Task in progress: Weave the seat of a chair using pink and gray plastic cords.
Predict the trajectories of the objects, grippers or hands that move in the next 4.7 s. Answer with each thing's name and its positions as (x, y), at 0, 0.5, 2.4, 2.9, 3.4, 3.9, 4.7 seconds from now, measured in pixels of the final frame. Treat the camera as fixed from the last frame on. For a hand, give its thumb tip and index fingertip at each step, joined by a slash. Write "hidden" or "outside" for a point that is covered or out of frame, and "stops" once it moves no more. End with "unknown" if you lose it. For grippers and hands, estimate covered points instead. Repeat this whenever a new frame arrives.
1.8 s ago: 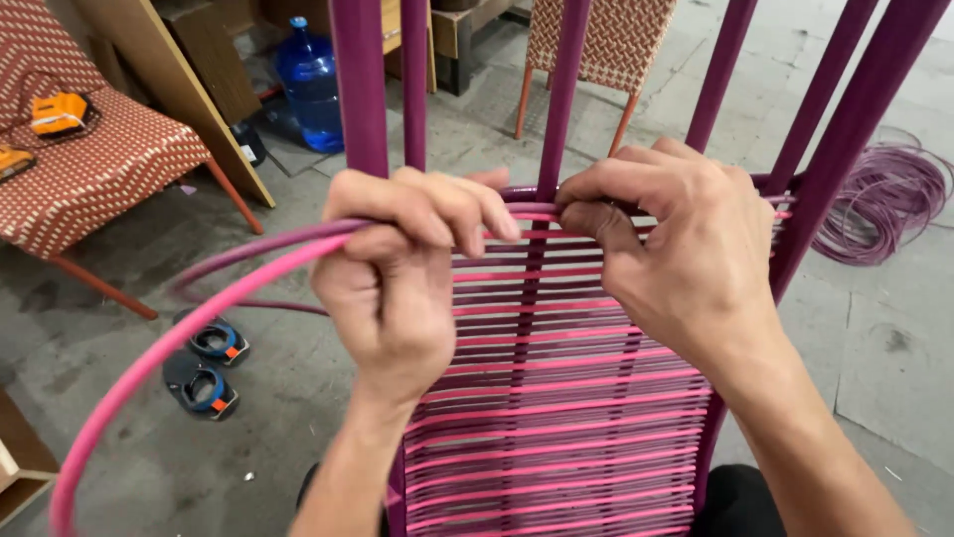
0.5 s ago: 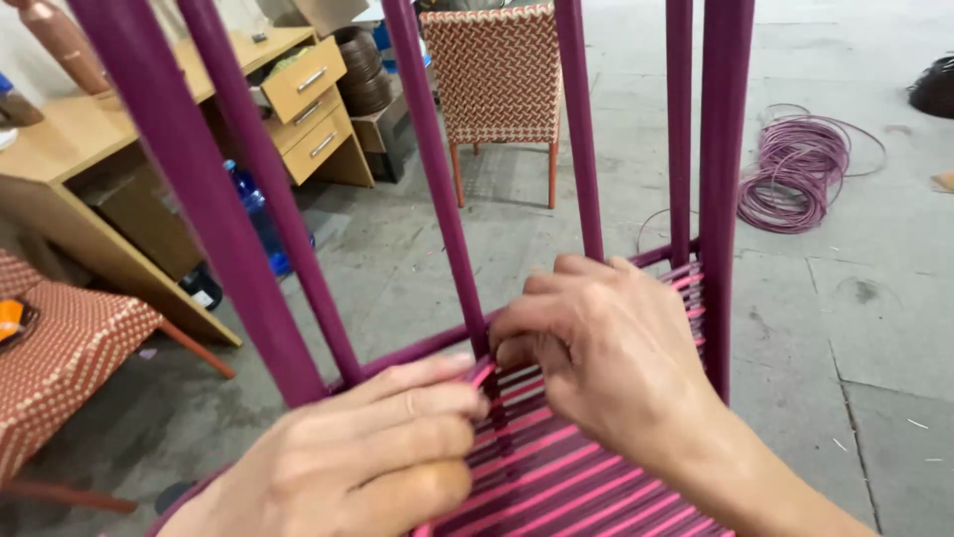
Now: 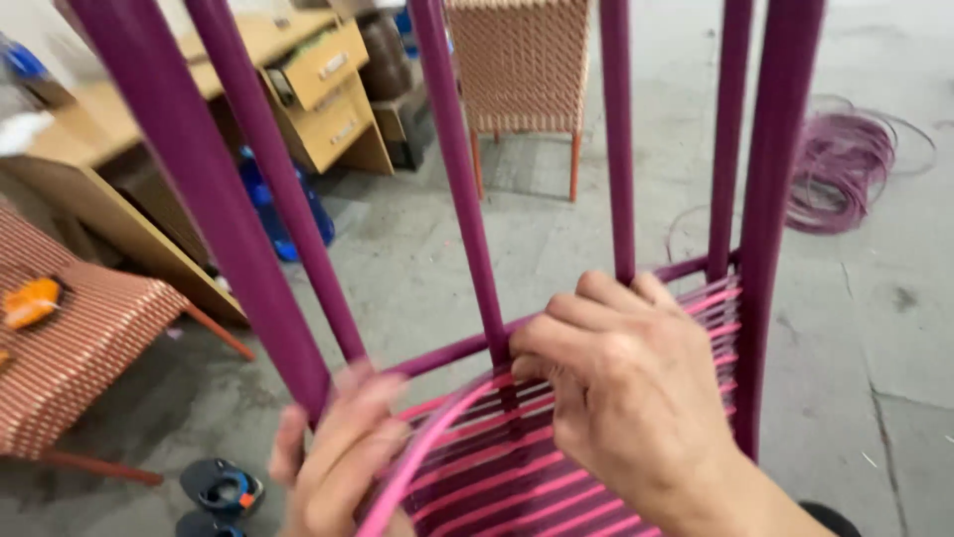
pink plastic cord: (417, 445) (486, 410) outside outside outside outside outside
purple plastic cord: (440, 415) hidden outside outside outside outside outside
gray pneumatic staple gun: hidden hidden hidden hidden (697, 487) (688, 435) (631, 453)
left hand: (396, 467)/(372, 454) (389, 497)/(467, 456) (394, 431)/(408, 425) (372, 434)/(385, 431) (362, 462)/(358, 468) (348, 460)/(342, 454) (363, 436)/(361, 435)
right hand: (544, 357)/(531, 365) (572, 373)/(550, 380) unknown

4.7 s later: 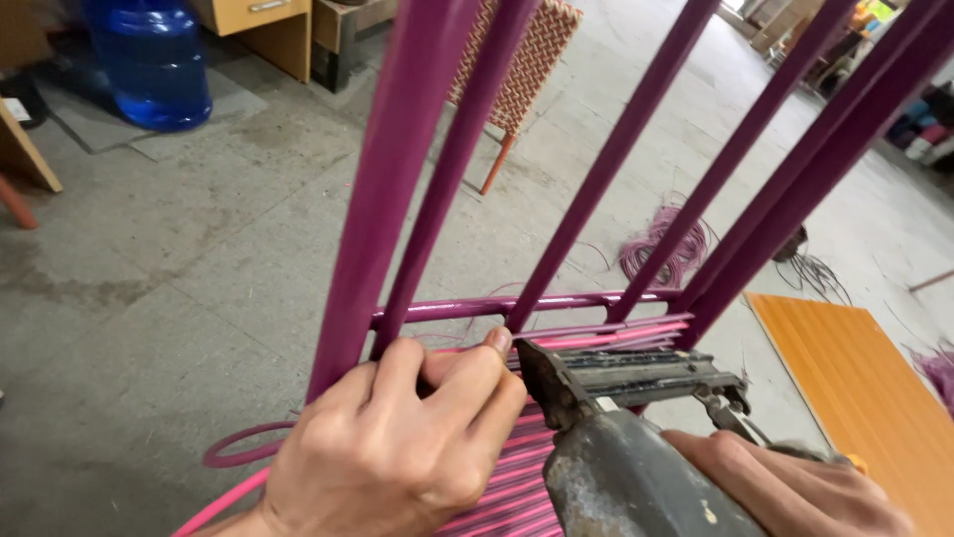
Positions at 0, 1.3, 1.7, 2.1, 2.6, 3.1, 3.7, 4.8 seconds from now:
pink plastic cord: (231, 498) (514, 429) (520, 461) (475, 509) (490, 485) (434, 482) (514, 437) (442, 408)
purple plastic cord: (227, 450) (505, 423) (523, 470) (494, 490) (496, 491) (430, 473) hidden (406, 437)
left hand: (477, 361)/(467, 360) (342, 523)/(467, 439) outside/(507, 497) outside/(471, 498) outside/(476, 475) (377, 511)/(446, 477) (456, 517)/(464, 528) (394, 490)/(379, 499)

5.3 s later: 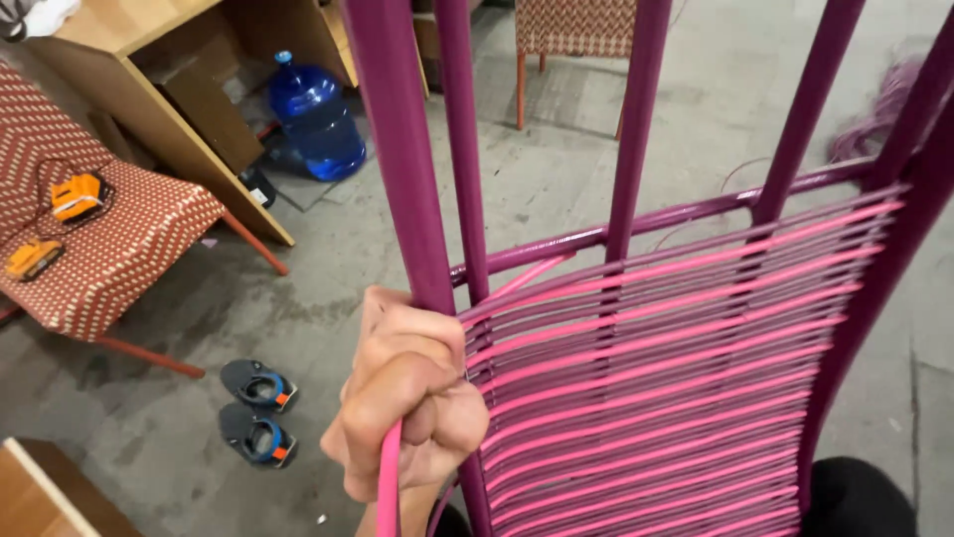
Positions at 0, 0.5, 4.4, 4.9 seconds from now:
pink plastic cord: (389, 462) (406, 445) outside (391, 429)
purple plastic cord: (474, 315) (431, 459) outside (369, 442)
left hand: (418, 338)/(424, 351) (422, 342)/(423, 364) outside (208, 483)/(225, 475)

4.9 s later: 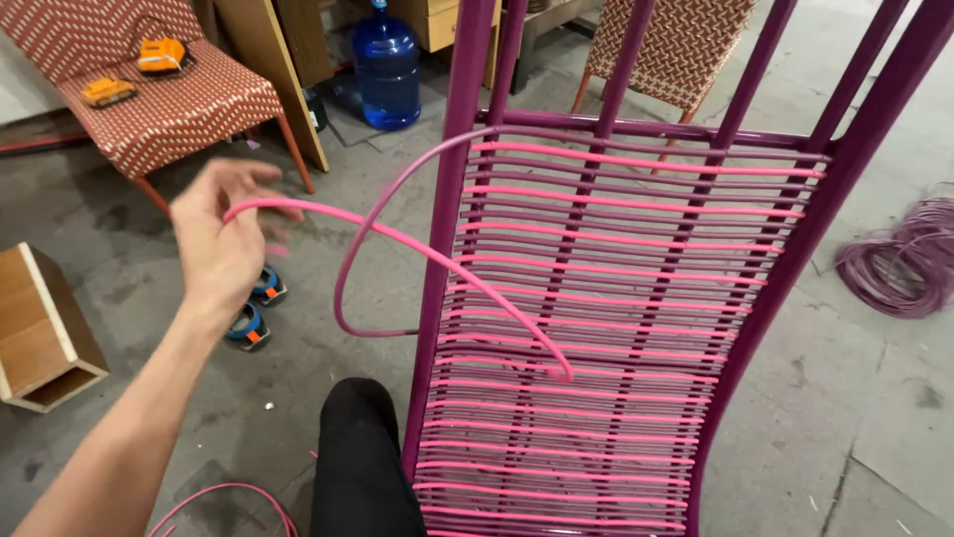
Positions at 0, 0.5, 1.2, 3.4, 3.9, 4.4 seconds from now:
pink plastic cord: (380, 230) (438, 232) (416, 264) (148, 284) (274, 441) (359, 514)
purple plastic cord: (362, 231) (367, 236) (415, 199) (161, 295) (280, 411) (331, 483)
yellow-handled cutters: hidden (724, 444) (649, 171) hidden hidden hidden
left hand: (253, 197)/(265, 197) (324, 272)/(349, 229) (349, 265)/(348, 180) (53, 246)/(186, 242) (335, 358)/(415, 394) (360, 389)/(408, 419)

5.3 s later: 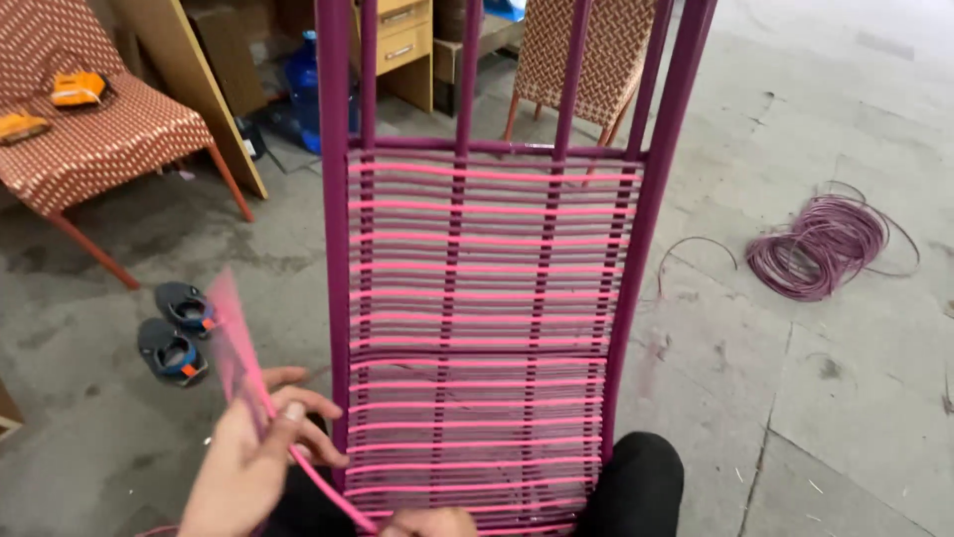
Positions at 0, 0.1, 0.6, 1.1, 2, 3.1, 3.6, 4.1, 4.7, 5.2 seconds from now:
pink plastic cord: (298, 455) (285, 432) (224, 417) (293, 459) (286, 455) (289, 454) (285, 450) (297, 452) (257, 447) (275, 364)
purple plastic cord: (253, 410) (263, 415) (185, 444) (281, 456) (265, 460) (265, 457) (259, 455) (271, 457) (220, 453) (236, 400)
left hand: (290, 401)/(300, 375) (297, 412)/(305, 386) (239, 411)/(241, 399) (301, 464)/(313, 459) (295, 466)/(308, 463) (294, 460)/(312, 458) (291, 459)/(308, 457) (303, 462)/(318, 460) (271, 470)/(280, 460) (293, 377)/(302, 366)
right hand: (399, 520)/(403, 532) (401, 516)/(405, 529) outside (514, 164)/(500, 138) (522, 158)/(495, 137) (520, 169)/(497, 131) (417, 184)/(399, 164) (386, 192)/(388, 174) (394, 278)/(369, 220) (485, 402)/(489, 395)

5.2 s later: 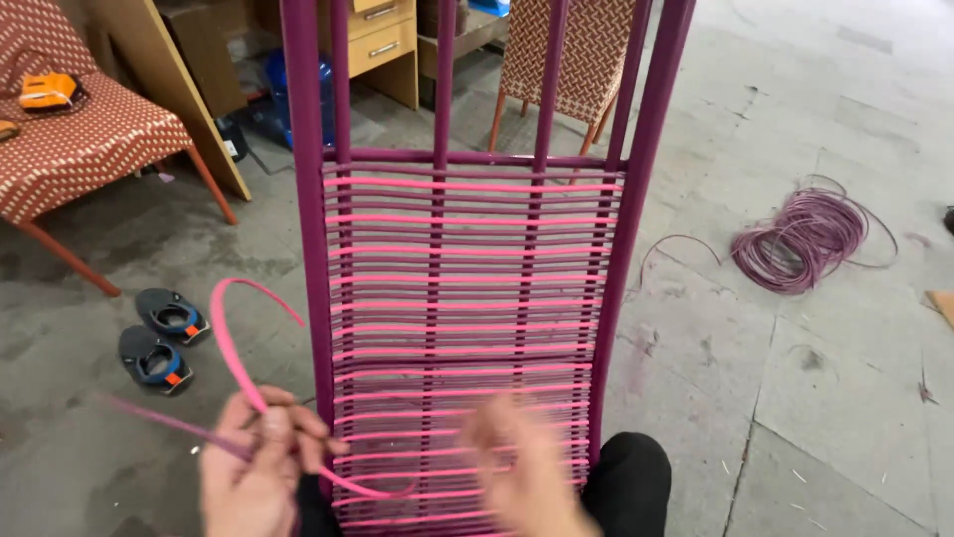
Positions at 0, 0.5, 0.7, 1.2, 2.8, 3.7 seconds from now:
pink plastic cord: (256, 400) (225, 469) (237, 462) (237, 432) (284, 377) (442, 484)
purple plastic cord: (216, 440) (187, 508) (204, 499) (204, 479) (227, 345) (316, 478)
left hand: (276, 412)/(285, 399) (257, 489)/(262, 475) (261, 480)/(267, 468) (269, 468)/(275, 449) (282, 393)/(278, 377) (460, 497)/(487, 488)
right hand: (475, 431)/(478, 425) (551, 222)/(576, 197) (540, 226)/(574, 204) (552, 222)/(571, 197) (520, 514)/(533, 515) (477, 477)/(478, 454)

